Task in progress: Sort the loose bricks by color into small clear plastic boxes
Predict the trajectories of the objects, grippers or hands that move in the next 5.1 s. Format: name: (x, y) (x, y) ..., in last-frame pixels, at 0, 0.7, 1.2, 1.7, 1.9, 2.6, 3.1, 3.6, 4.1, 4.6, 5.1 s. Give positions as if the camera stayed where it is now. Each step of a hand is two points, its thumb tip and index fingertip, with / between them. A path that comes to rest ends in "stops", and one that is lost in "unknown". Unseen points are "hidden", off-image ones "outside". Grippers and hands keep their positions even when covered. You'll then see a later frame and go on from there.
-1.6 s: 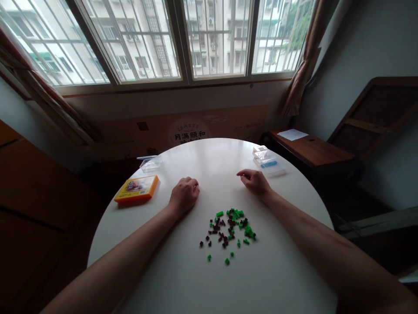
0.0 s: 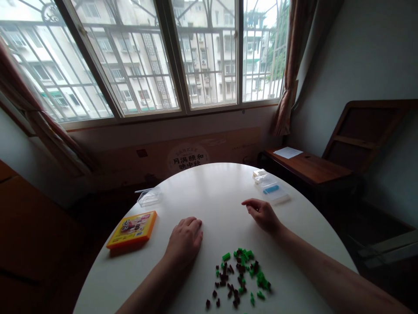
small clear plastic box with hinged lid: (148, 197) (148, 197) (148, 197) (152, 191) (175, 187) (222, 218) (221, 220) (227, 226) (223, 226) stops
left hand: (200, 232)/(203, 224) (198, 228)/(201, 223) (159, 197)/(155, 193) (168, 194)/(165, 190) (185, 192)/(182, 187) (230, 229)/(234, 226) (224, 235)/(236, 232) (226, 227)/(230, 218) (214, 238)/(210, 214) (215, 238)/(215, 217) (214, 238)/(213, 217)
right hand: (248, 207)/(242, 205) (249, 206)/(244, 205) (248, 205)/(242, 203) (248, 204)/(242, 203) (248, 202)/(242, 202) (241, 212)/(236, 216) (234, 218)/(226, 206) (233, 224)/(227, 204) (235, 227)/(227, 209) (232, 228)/(227, 208) (255, 250)/(256, 253)

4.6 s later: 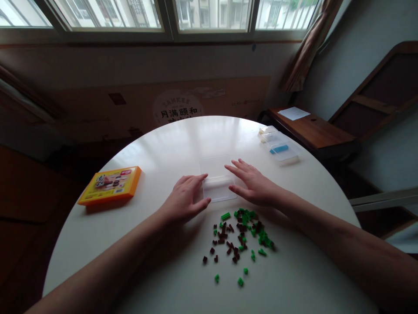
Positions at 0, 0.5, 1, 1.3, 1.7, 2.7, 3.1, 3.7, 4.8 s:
small clear plastic box with hinged lid: (219, 189) (220, 191) (219, 191) (219, 191) (217, 192) (216, 192) (217, 193) (215, 195) (210, 198)
small brown brick: (258, 226) (258, 226) (258, 226) (258, 224) (257, 226) (257, 224) (263, 211) (260, 208) (214, 190)
right hand: (230, 189)/(225, 167) (260, 213)/(260, 216) (262, 223)/(265, 222) (262, 223)/(269, 226) (259, 224)/(265, 223) (261, 224)/(264, 226) (266, 203)/(267, 207) (269, 209)/(266, 211) (220, 187)/(224, 192)

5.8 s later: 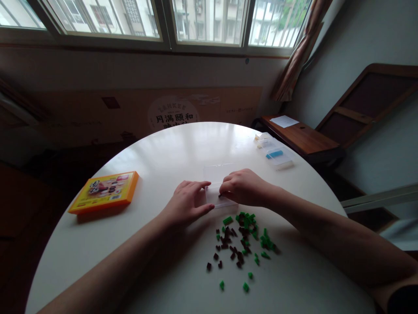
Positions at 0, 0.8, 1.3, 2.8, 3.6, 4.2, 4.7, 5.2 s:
small brown brick: (220, 195) (214, 196) (211, 195) (208, 193) stops
right hand: (226, 193)/(225, 197) (224, 194)/(219, 198) (225, 194)/(214, 196) (220, 194)/(209, 196) (236, 214)/(231, 224) (233, 234)/(238, 240) (232, 231)/(242, 237) (232, 232)/(241, 237)

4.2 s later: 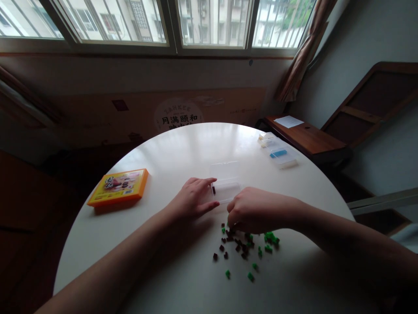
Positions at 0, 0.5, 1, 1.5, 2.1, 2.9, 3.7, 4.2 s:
small brown brick: (232, 229) (232, 231) (230, 230) (232, 191) (228, 193) (220, 190) (215, 188) (215, 188)
right hand: (238, 226)/(243, 232) (237, 224)/(246, 229) (236, 225)/(245, 230) (238, 193)/(234, 195) (231, 192)/(226, 196) (222, 192)/(224, 194) stops

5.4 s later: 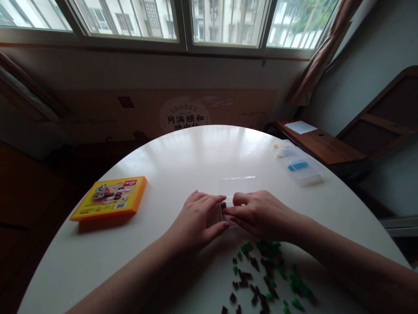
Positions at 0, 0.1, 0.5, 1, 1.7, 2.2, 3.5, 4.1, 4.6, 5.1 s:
small brown brick: hidden hidden hidden hidden hidden hidden (270, 266) (273, 238) (252, 209) (246, 210)
right hand: (233, 221)/(227, 218) (233, 220)/(227, 218) (237, 211)/(229, 209) (235, 212)/(232, 213) (235, 212)/(232, 212) (234, 212)/(233, 213) (283, 263)/(281, 274) (283, 238)/(278, 247) (257, 209)/(249, 213) (250, 210)/(241, 210)

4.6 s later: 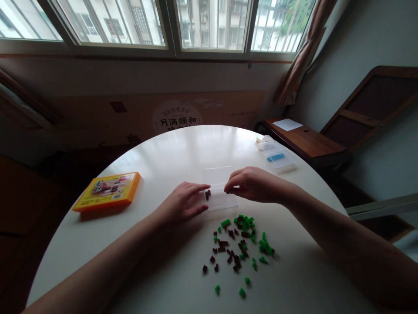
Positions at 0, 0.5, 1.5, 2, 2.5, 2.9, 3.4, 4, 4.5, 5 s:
small brown brick: (228, 192) (224, 194) (219, 200) (219, 199) (231, 233) hidden hidden hidden hidden hidden
left hand: (207, 206)/(211, 189) (207, 207)/(211, 190) (207, 208)/(210, 189) (208, 207)/(210, 189) (206, 206)/(209, 188) (201, 198)/(193, 205) (201, 202)/(184, 211) (201, 202)/(183, 211) (200, 200)/(182, 207) (198, 197)/(181, 205)
right hand: (232, 192)/(226, 196) (228, 194)/(220, 195) (228, 193)/(222, 195) (225, 199)/(221, 203) (247, 235)/(246, 246) (244, 236)/(244, 248) (257, 219)/(248, 229) (262, 225)/(253, 232) (261, 237)/(254, 245) (244, 261)/(241, 270)

